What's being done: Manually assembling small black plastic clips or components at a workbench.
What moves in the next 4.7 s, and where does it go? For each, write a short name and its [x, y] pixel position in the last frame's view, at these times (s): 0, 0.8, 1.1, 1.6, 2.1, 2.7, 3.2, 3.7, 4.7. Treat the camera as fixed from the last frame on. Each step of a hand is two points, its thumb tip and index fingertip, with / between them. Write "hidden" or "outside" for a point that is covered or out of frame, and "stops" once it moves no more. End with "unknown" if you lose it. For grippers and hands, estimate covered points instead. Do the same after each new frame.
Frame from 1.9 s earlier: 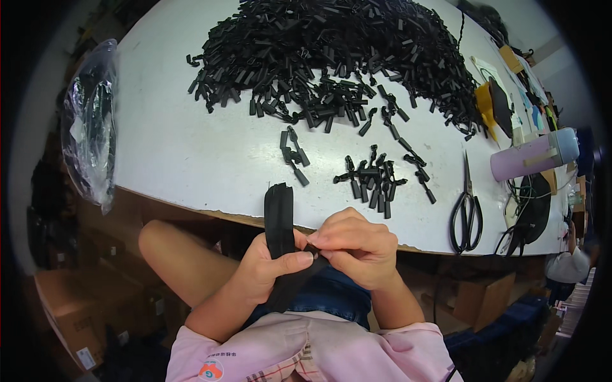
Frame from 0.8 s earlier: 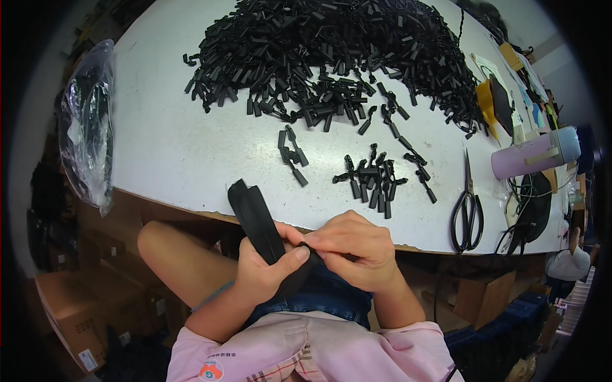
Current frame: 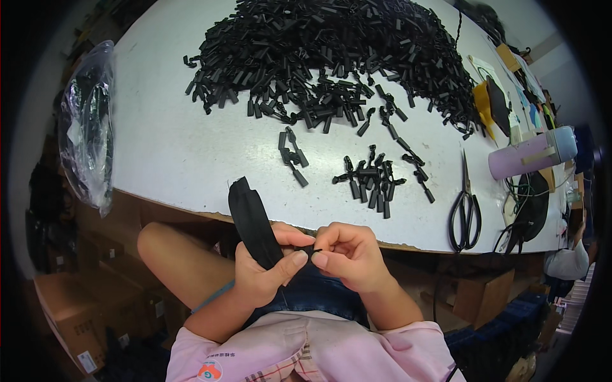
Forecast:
bunch of black zipper tapes: [258, 233] [257, 238] [255, 235] [261, 246] [271, 240] [265, 247] [259, 246] [257, 233] [260, 235]
black zipper slider with pull tab: [312, 250] [311, 250] [309, 251] [314, 258] [316, 239] [319, 238] [316, 231] [312, 233] [309, 223]
left hand: [301, 257]/[304, 241] [302, 255]/[307, 241] [302, 256]/[305, 245] [303, 262]/[304, 255] [309, 257]/[309, 247] [310, 260]/[311, 251] [303, 258]/[306, 248] [301, 255]/[303, 240] [304, 248]/[307, 234]

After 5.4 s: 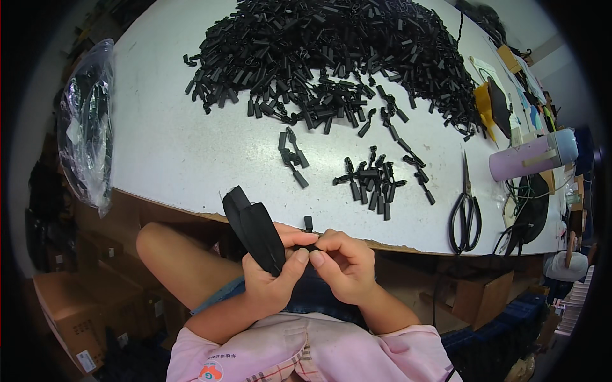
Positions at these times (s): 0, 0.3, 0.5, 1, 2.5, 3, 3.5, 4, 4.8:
bunch of black zipper tapes: [261, 239] [263, 239] [262, 239] [264, 246] [246, 282] [273, 228] [279, 227] [290, 235] [258, 245]
left hand: [303, 253]/[309, 238] [310, 261]/[313, 244] [312, 264]/[311, 249] [306, 261]/[307, 249] [308, 283]/[301, 278] [255, 231]/[306, 234] [294, 267]/[309, 229] [322, 292]/[316, 231] [300, 256]/[298, 245]
right hand: [315, 255]/[315, 254] [321, 256]/[316, 259] [319, 255]/[316, 250] [317, 262]/[319, 247] [314, 289]/[313, 279] [298, 273]/[298, 250] [295, 272]/[293, 263] [298, 269]/[300, 260] [313, 257]/[308, 253]

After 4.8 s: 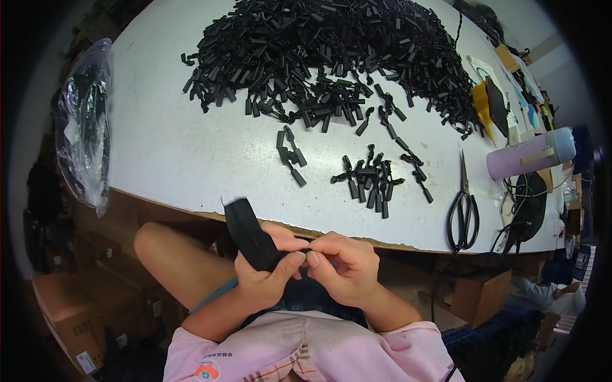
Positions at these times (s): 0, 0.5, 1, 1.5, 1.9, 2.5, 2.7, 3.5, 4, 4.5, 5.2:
bunch of black zipper tapes: [256, 244] [267, 231] [254, 235] [267, 239] [258, 244] [266, 236] [263, 234] [259, 239] [261, 244] [270, 242] [244, 248]
black zipper slider with pull tab: [341, 177] [336, 176] [311, 222] [328, 224] [318, 234] [317, 251] [312, 245] hidden hidden [315, 238] hidden
left hand: [299, 254]/[297, 244] [292, 241]/[300, 236] [296, 246]/[295, 242] [294, 250]/[285, 230] [291, 254]/[285, 234] [307, 256]/[316, 243] [305, 250]/[312, 237] [303, 262]/[308, 247] [305, 264]/[303, 254] [307, 263]/[306, 252] [285, 261]/[289, 263]
right hand: [312, 256]/[307, 252] [342, 188]/[342, 181] [311, 246]/[313, 235] [318, 252]/[321, 240] [309, 254]/[311, 249] [318, 258]/[322, 256] [316, 250]/[320, 245] [316, 259]/[314, 258] [316, 263]/[318, 253] [314, 260]/[316, 254] [300, 280]/[297, 262]

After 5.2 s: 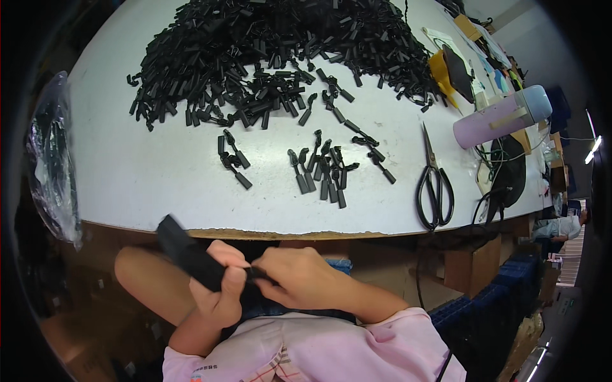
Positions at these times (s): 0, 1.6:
bunch of black zipper tapes: [199, 263] [227, 244]
left hand: [239, 270]/[244, 270] [256, 257]/[260, 249]
right hand: [262, 285]/[255, 268] [328, 168]/[332, 162]

